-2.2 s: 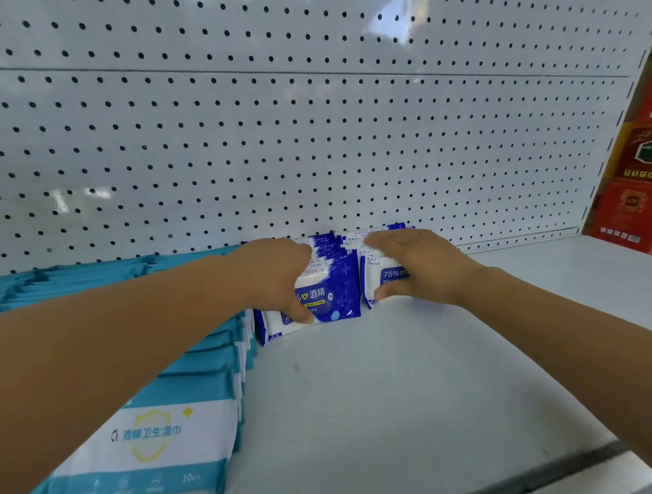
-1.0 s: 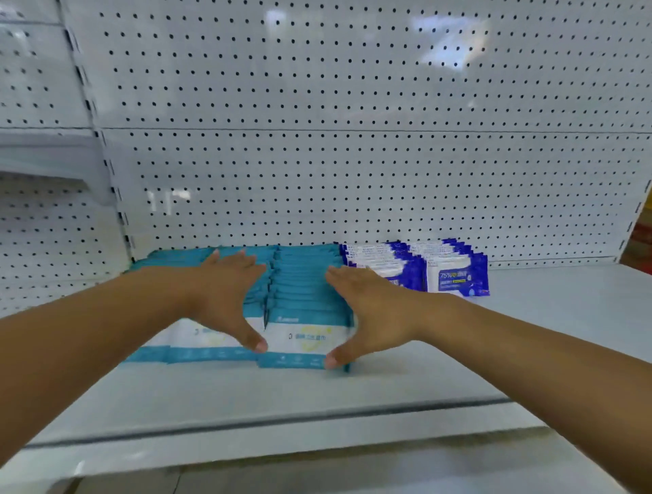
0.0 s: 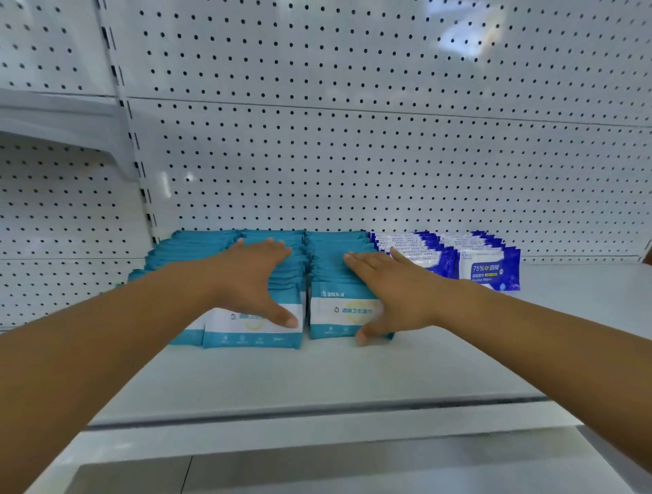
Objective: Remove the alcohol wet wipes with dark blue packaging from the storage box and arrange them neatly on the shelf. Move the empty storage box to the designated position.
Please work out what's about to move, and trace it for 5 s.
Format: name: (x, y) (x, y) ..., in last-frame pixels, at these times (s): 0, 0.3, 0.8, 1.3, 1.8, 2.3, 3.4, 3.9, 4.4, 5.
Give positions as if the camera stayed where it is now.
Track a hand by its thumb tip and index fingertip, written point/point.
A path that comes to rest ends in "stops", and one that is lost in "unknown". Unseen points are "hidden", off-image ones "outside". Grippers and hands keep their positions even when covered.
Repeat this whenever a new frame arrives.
row of teal wet wipe packs: (341, 285) (356, 271) (356, 271) (356, 271) (356, 271) (356, 271) (356, 271) hidden hidden hidden
row of teal wet wipe packs: (265, 295) (255, 288) (258, 281) (269, 265) (269, 265) (263, 286) hidden hidden hidden hidden
row of teal wet wipe packs: (183, 255) (183, 255) (183, 255) (171, 286) (176, 272) (174, 275) hidden hidden hidden hidden
left hand: (296, 321)/(292, 243) (234, 344)/(244, 258) (249, 324)/(260, 250) (143, 339)/(162, 245) (163, 311)/(172, 245) (188, 325)/(190, 242) outside outside outside outside
right hand: (355, 335)/(345, 253) (278, 342)/(274, 262) (278, 326)/(266, 255) (190, 340)/(194, 255) (186, 309)/(185, 246) (210, 316)/(219, 237) outside outside outside unknown

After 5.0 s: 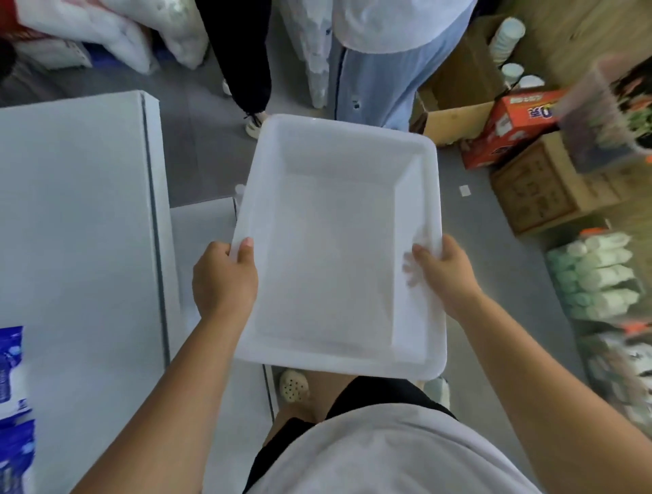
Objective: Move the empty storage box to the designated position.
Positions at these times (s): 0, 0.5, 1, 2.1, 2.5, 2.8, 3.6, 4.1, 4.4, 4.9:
white plastic storage box: (339, 244) (423, 175) (558, 94) outside outside outside outside hidden hidden hidden
left hand: (243, 236)/(240, 261) (343, 147)/(336, 173) (499, 49)/(486, 73) outside outside outside outside unknown
right hand: (418, 248)/(420, 249) (496, 175)/(494, 175) (636, 100)/(636, 105) outside outside outside unknown

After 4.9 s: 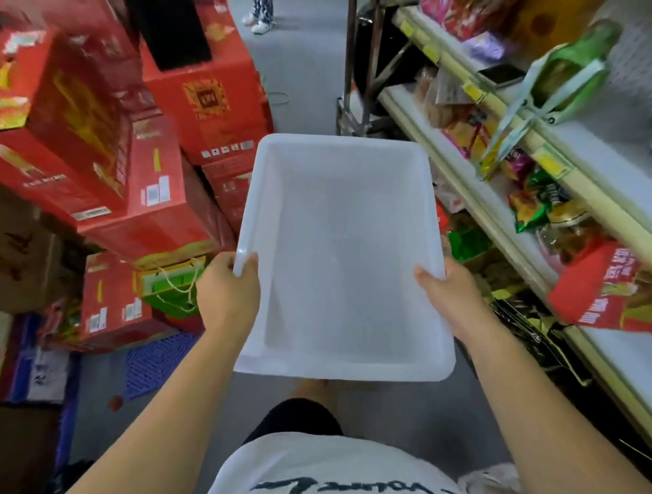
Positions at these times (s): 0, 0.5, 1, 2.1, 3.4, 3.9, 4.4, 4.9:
white plastic storage box: (344, 257) (371, 124) (353, 52) outside outside outside outside outside
left hand: (249, 251)/(248, 266) (305, 107)/(304, 116) (300, 47)/(299, 60) outside outside outside outside outside
right hand: (417, 268)/(414, 256) (422, 145)/(422, 138) (390, 54)/(391, 54) outside outside outside outside outside

